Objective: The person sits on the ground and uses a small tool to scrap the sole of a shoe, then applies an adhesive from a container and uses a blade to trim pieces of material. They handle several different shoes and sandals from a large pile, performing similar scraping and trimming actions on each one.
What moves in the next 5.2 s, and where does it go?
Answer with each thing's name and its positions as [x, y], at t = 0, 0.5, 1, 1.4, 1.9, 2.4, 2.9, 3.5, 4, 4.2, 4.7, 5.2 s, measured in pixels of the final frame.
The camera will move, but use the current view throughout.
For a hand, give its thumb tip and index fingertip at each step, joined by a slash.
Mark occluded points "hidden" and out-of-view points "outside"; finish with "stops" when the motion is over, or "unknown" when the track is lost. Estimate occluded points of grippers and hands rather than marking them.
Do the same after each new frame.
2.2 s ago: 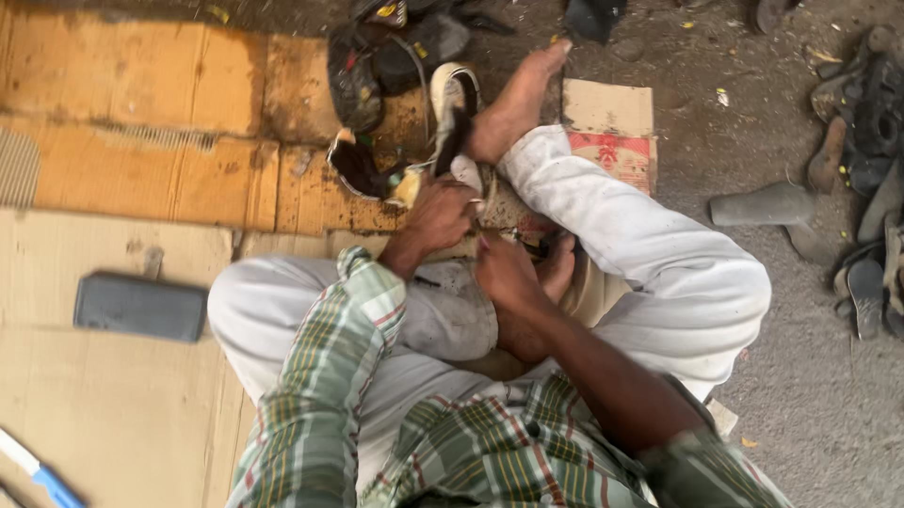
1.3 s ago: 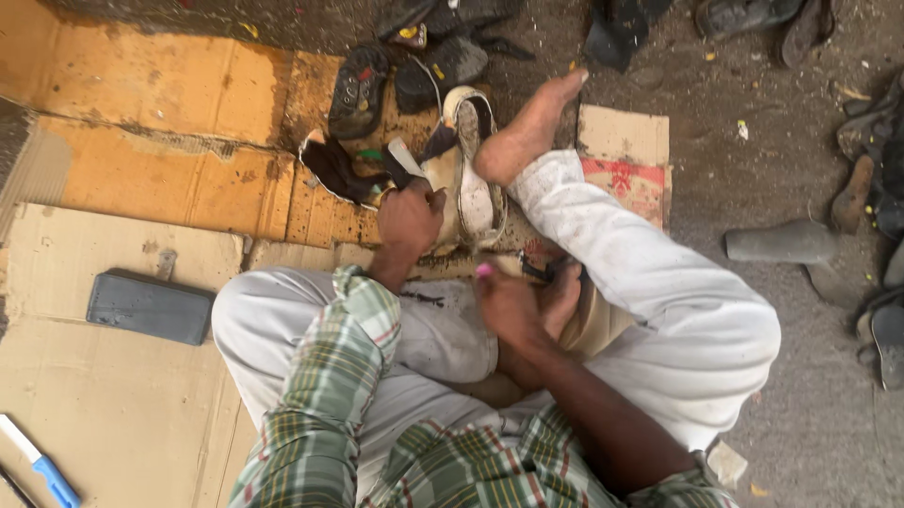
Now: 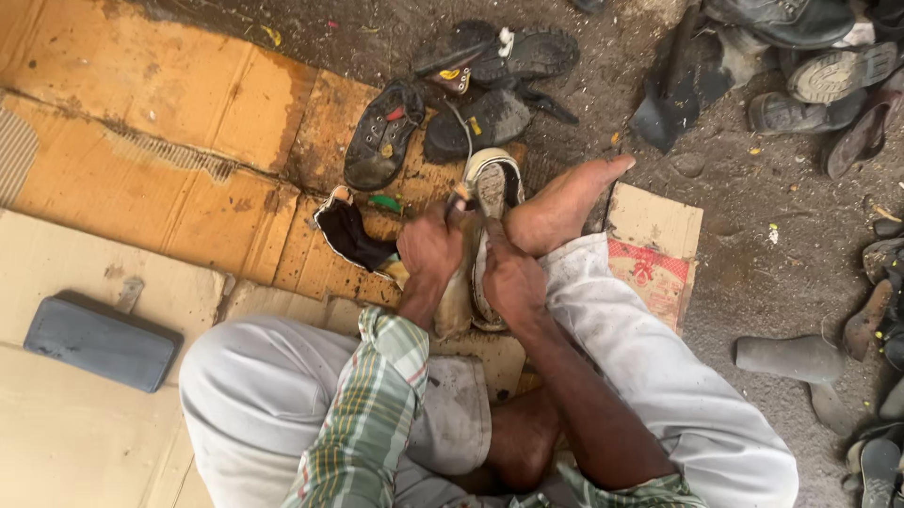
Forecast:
pink-handled knife: [480, 214] [495, 256] [470, 202] [487, 249] [466, 213] [465, 224] [464, 235] [494, 295] [498, 318] [510, 324] [537, 340] [544, 343]
white sneaker sole: [494, 233] [494, 231] [488, 231] [488, 232] [485, 232] [480, 226] [478, 222] [493, 222] [498, 223] [497, 216] [506, 234] [506, 234]
beige and black sneaker upper: [445, 275] [451, 279] [450, 273] [450, 272] [450, 276] [451, 281] [453, 284] [443, 275] [435, 300] [435, 309] [306, 273] hidden
left hand: [456, 206]/[448, 216] [452, 210]/[438, 219] [447, 209]/[434, 213] [445, 213]/[434, 212] [441, 230]/[434, 223] [444, 244]/[437, 237] [433, 239]/[423, 231] [422, 249]/[422, 242] [406, 279]/[405, 275] [412, 290]/[410, 294] [213, 284]/[217, 261] outside
right hand: [492, 249]/[492, 218] [508, 293]/[505, 253] [474, 222]/[470, 192] [503, 284]/[497, 254] [474, 231]/[467, 202] [474, 255]/[472, 245] [469, 259]/[466, 231] [514, 323]/[496, 287] [523, 355]/[510, 321] [503, 332]/[498, 308] [546, 364]/[549, 335] [565, 350]/[579, 332]

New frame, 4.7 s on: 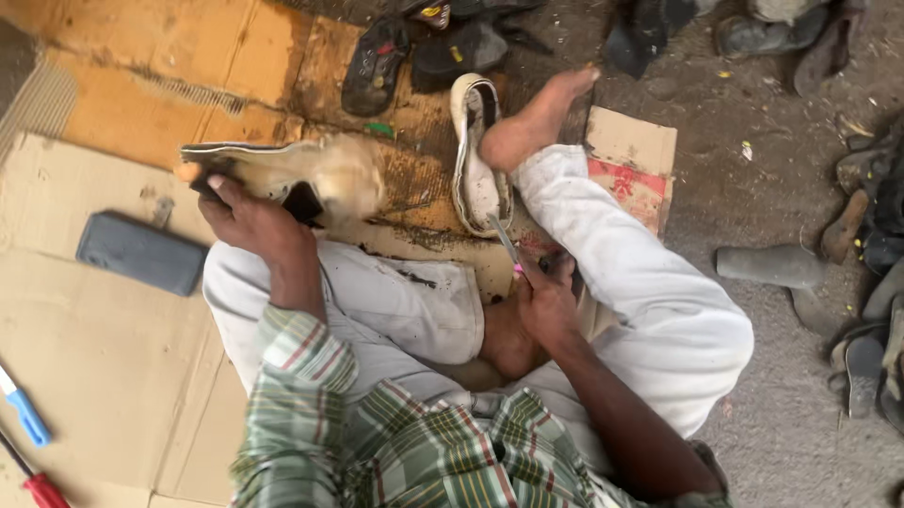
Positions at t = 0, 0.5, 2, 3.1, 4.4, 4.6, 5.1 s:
pink-handled knife: [514, 260] [522, 265] [505, 217] [513, 230] [507, 225] [500, 213] [483, 197]
small black shoe with red tag (sole): [374, 66] [374, 66] [374, 66] [408, 139] [471, 155] [466, 156] [463, 154]
left hand: [209, 175]/[213, 161] [782, 390]/[849, 378] [343, 51]/[352, 25] [384, 163]/[377, 144] [462, 168]/[452, 152] [462, 175]/[448, 146] [441, 175]/[451, 167]
right hand: [524, 282]/[525, 254] [542, 270]/[555, 252] [511, 241]/[512, 222] [516, 247]/[517, 223] [506, 242]/[511, 225] [502, 229]/[502, 217] [491, 216]/[490, 193]

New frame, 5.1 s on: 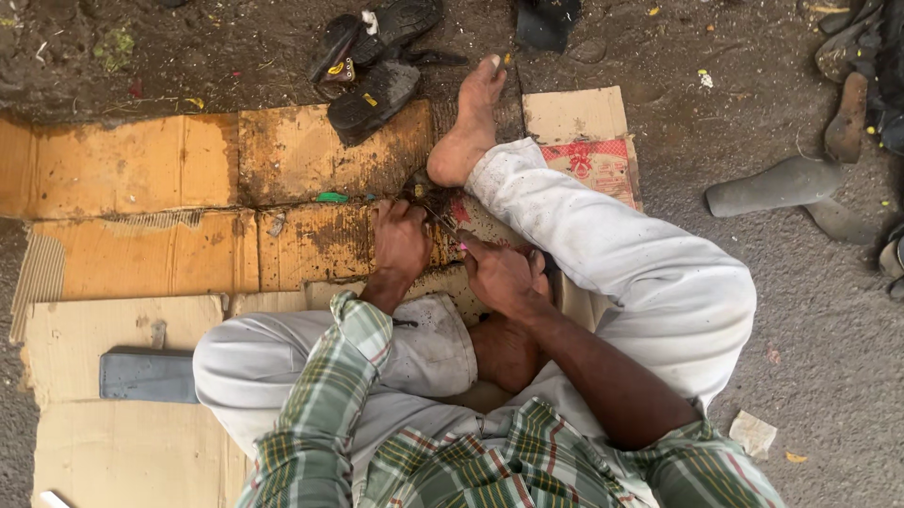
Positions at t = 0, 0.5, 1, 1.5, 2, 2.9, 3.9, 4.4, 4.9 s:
pink-handled knife: [456, 240] [447, 238] [451, 239] [440, 256] [479, 261] [488, 285] [506, 263] [501, 283] [478, 266]
small black shoe with red tag (sole): [428, 202] [425, 203] [431, 209] [432, 209] [458, 219] [474, 228] [456, 213] [462, 216] [466, 219]
left hand: [414, 227]/[422, 216] [412, 219]/[419, 211] [415, 217]/[416, 211] [420, 217]/[421, 214] [471, 234]/[472, 228] [463, 244]/[469, 223] [498, 238]/[492, 233] [494, 235]/[489, 229] [483, 219]/[481, 218]
right hand: [469, 257]/[462, 234] [461, 268]/[457, 241] [446, 236]/[440, 226] [440, 263]/[435, 258] [480, 272]/[476, 275] [490, 299]/[490, 283] [508, 276]/[503, 273] [501, 284]/[502, 271] [472, 276]/[468, 280]

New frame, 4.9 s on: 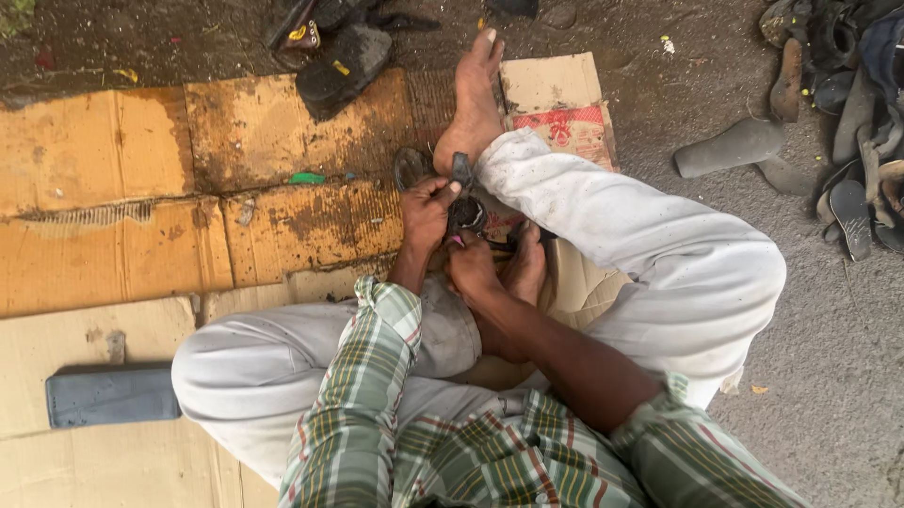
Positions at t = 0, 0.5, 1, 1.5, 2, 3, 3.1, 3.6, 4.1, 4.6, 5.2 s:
pink-handled knife: [456, 238] [459, 264] [463, 247] [448, 244] [447, 272] [448, 231] [450, 224] [450, 234] [443, 275] [437, 292] [434, 280]
small black shoe with red tag (sole): [441, 190] [449, 195] [416, 211] [399, 217] [406, 219] [427, 196] [425, 199] [420, 207] [418, 207] [423, 207] [427, 203]
left hand: [458, 190]/[456, 189] [444, 239]/[446, 224] [454, 221]/[443, 219] [438, 200]/[429, 197] [420, 188]/[416, 189] [438, 192]/[422, 182] [438, 185]/[423, 181] [427, 183]/[420, 181] [419, 178]/[418, 182] [410, 175]/[413, 171] [401, 171]/[409, 173]
right hand: [451, 249]/[446, 253] [459, 274]/[452, 270] [462, 254]/[456, 254] [450, 250]/[444, 247] [449, 274]/[443, 270] [450, 241]/[445, 242] [449, 234]/[446, 228] [457, 249]/[450, 241] [449, 281]/[443, 284] [436, 298]/[433, 306] [428, 290]/[423, 287]

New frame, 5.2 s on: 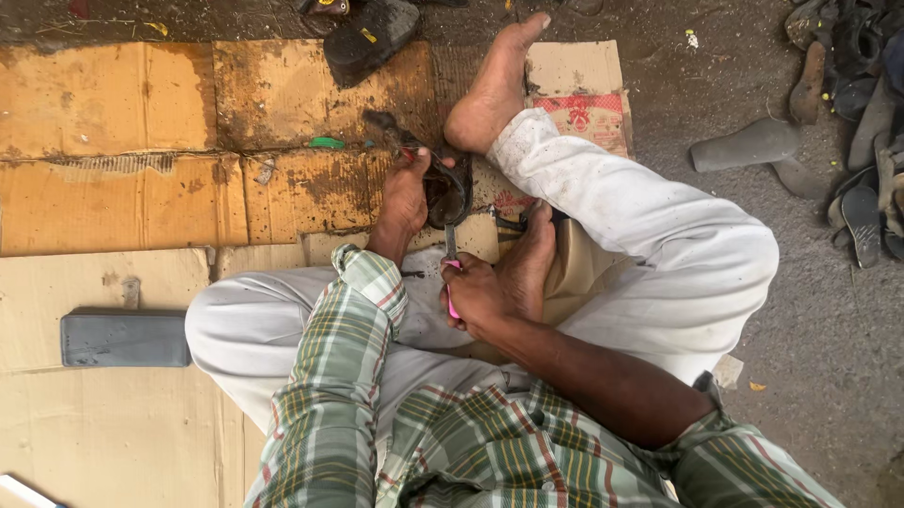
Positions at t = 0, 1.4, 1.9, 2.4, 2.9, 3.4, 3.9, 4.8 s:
pink-handled knife: [452, 261] [443, 247] [465, 182] [439, 162] [445, 189] [447, 212] [451, 219] [508, 216]
small black shoe with red tag (sole): [448, 186] [458, 180] [444, 196] [441, 203] [440, 206] [441, 178] [454, 180] [452, 180]
black shoe upper: hidden hidden [390, 145] [377, 157] [375, 158] [367, 157] [336, 196] hidden
left hand: [424, 151]/[431, 154] [440, 177]/[436, 182] [403, 192]/[395, 161] [422, 179]/[412, 179] [420, 180]/[407, 177] [395, 170]/[389, 182] [338, 195]/[336, 198] [476, 223]/[438, 185]
right hand: [446, 270]/[440, 268] [438, 257]/[436, 260] [465, 189]/[465, 181] [451, 183]/[448, 178] [449, 198]/[449, 199] [452, 225]/[447, 220] [461, 223]/[460, 224] [514, 225]/[501, 206]

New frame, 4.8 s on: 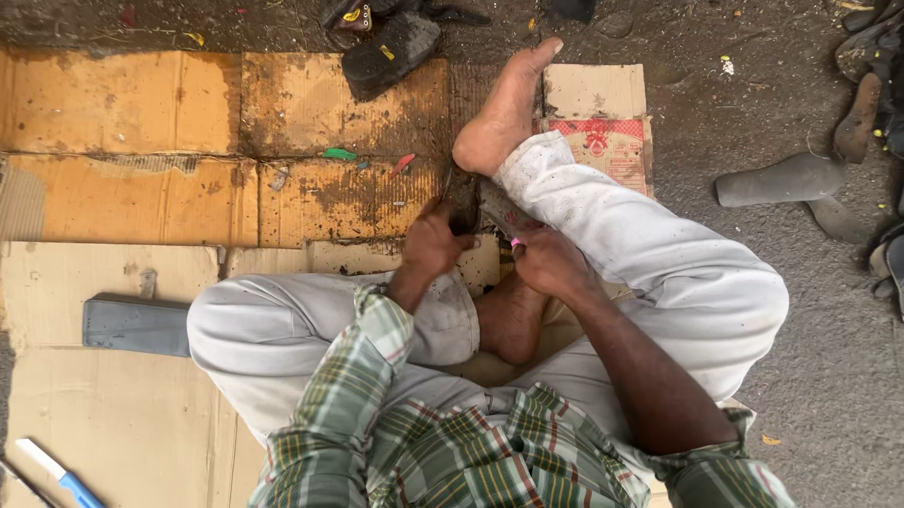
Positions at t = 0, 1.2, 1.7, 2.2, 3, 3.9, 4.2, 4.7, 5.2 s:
pink-handled knife: [513, 240] [472, 219] [508, 193] [480, 208] [471, 205] [428, 219] [410, 186] [416, 212] [415, 200]
small black shoe with red tag (sole): [460, 200] [453, 194] [442, 198] hidden hidden hidden hidden hidden hidden
black shoe with yellow label: [390, 55] [390, 55] [390, 55] [390, 55] [372, 162] [399, 173] [398, 170] [406, 169] [405, 157]
left hand: [480, 244]/[447, 204] [439, 158]/[422, 157] [412, 219]/[418, 220] [243, 43]/[209, 13] [333, 180]/[311, 187] [388, 204]/[387, 194] [384, 201]/[386, 190] [393, 193]/[389, 192] [389, 194]/[387, 190]
right hand: [517, 249]/[506, 229] [495, 241]/[490, 227] [514, 214]/[507, 192] [489, 228]/[481, 213] [477, 226]/[472, 199] [436, 234]/[429, 211] [421, 217]/[413, 194] [425, 238]/[424, 216] [420, 235]/[421, 210]

